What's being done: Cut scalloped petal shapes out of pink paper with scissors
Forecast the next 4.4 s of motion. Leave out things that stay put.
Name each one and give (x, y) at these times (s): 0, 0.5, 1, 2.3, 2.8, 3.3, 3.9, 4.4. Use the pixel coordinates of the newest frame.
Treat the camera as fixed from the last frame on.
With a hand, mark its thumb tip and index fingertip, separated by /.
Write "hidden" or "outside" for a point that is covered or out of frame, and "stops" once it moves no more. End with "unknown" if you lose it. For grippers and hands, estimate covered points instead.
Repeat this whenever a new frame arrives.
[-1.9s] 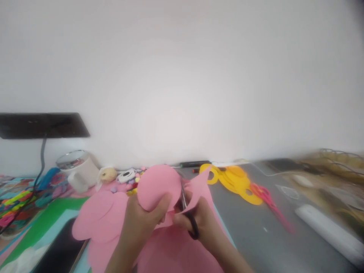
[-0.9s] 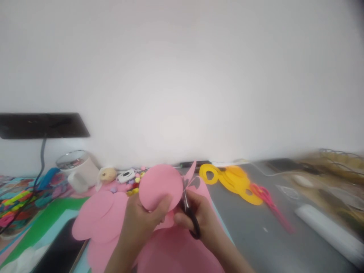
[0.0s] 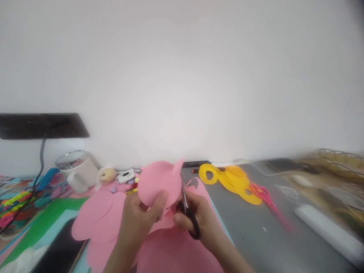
black-handled scissors: (187, 208) (189, 203) (187, 207) (187, 207) (199, 199) (196, 199) (188, 207) (188, 207)
pink paper circle: (159, 186) (154, 185) (160, 187) (161, 188) (166, 188) (159, 181) (163, 184) (164, 186)
left hand: (165, 193)/(158, 220) (159, 194)/(152, 220) (164, 194)/(156, 220) (165, 195)/(157, 220) (171, 194)/(163, 219) (163, 185)/(161, 213) (169, 190)/(168, 217) (172, 192)/(170, 216)
right hand: (176, 219)/(177, 214) (177, 215)/(176, 207) (174, 225)/(179, 213) (173, 220)/(181, 216) (180, 200)/(182, 193) (177, 201)/(181, 194) (168, 214)/(180, 213) (168, 217)/(180, 211)

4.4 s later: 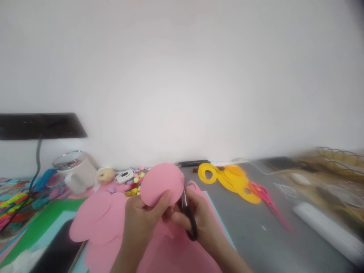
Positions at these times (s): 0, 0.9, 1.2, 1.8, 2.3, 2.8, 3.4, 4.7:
black-handled scissors: (187, 207) (187, 206) (194, 200) (195, 204) (195, 202) (195, 204) (187, 207) (188, 206)
pink paper circle: (163, 186) (162, 187) (162, 185) (171, 185) (170, 190) (169, 190) (159, 185) (161, 188)
left hand: (171, 192)/(169, 216) (169, 192)/(169, 215) (169, 192)/(169, 218) (170, 191)/(165, 211) (168, 190)/(161, 209) (169, 190)/(164, 209) (164, 192)/(156, 223) (165, 195)/(153, 224)
right hand: (167, 217)/(180, 211) (168, 214)/(176, 211) (177, 203)/(180, 197) (177, 201)/(184, 203) (178, 200)/(185, 201) (178, 201)/(181, 197) (173, 213)/(180, 214) (172, 215)/(188, 214)

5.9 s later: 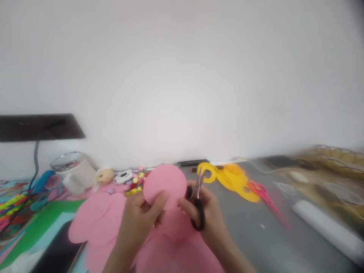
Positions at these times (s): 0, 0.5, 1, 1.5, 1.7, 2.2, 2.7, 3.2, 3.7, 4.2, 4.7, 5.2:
black-handled scissors: (197, 199) (188, 205) (188, 205) (189, 205) (196, 196) (192, 205) (186, 206) stops
left hand: (166, 192)/(159, 221) (163, 190)/(159, 220) (163, 192)/(157, 220) (163, 192)/(156, 221) (162, 193)/(156, 221) (162, 189)/(159, 220) (155, 188)/(150, 213) stops
right hand: (178, 202)/(182, 195) (170, 215)/(181, 214) (172, 216)/(185, 212) (176, 212)/(184, 210) (181, 198)/(183, 192) (173, 207)/(180, 202) (173, 218)/(178, 212) (173, 216)/(182, 213) stops

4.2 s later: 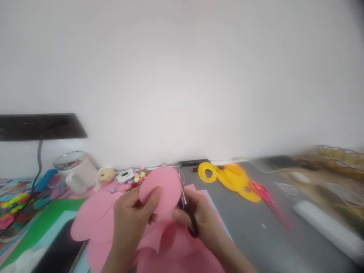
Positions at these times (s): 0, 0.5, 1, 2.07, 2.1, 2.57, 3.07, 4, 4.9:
black-handled scissors: (185, 206) (185, 206) (184, 205) (184, 205) (184, 205) (185, 205) (184, 206) (183, 202) outside
pink paper circle: (161, 190) (161, 191) (159, 190) (160, 191) (160, 191) (159, 190) (158, 189) (108, 201) hidden
left hand: (158, 190)/(152, 213) (158, 190)/(152, 214) (158, 188)/(152, 213) (158, 189)/(152, 213) (158, 189)/(152, 213) (158, 188)/(151, 213) (158, 187)/(150, 213) (100, 182)/(104, 180) outside
right hand: (174, 215)/(183, 212) (174, 216)/(184, 213) (174, 215)/(183, 213) (174, 215)/(182, 213) (174, 215)/(182, 213) (174, 215)/(179, 212) (176, 217)/(180, 213) (169, 203)/(174, 193) outside/(247, 249)

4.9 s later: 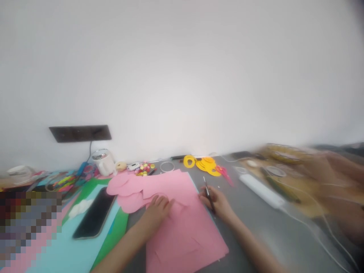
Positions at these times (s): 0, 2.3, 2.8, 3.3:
black-handled scissors: (208, 195) (180, 169) (167, 172) (171, 168)
large pink paper sheet with curved cutouts: (177, 231) hidden (135, 171) (144, 188)
right hand: (199, 195)/(201, 191) (173, 164)/(175, 165) (160, 175)/(162, 172) (165, 169)/(167, 172)

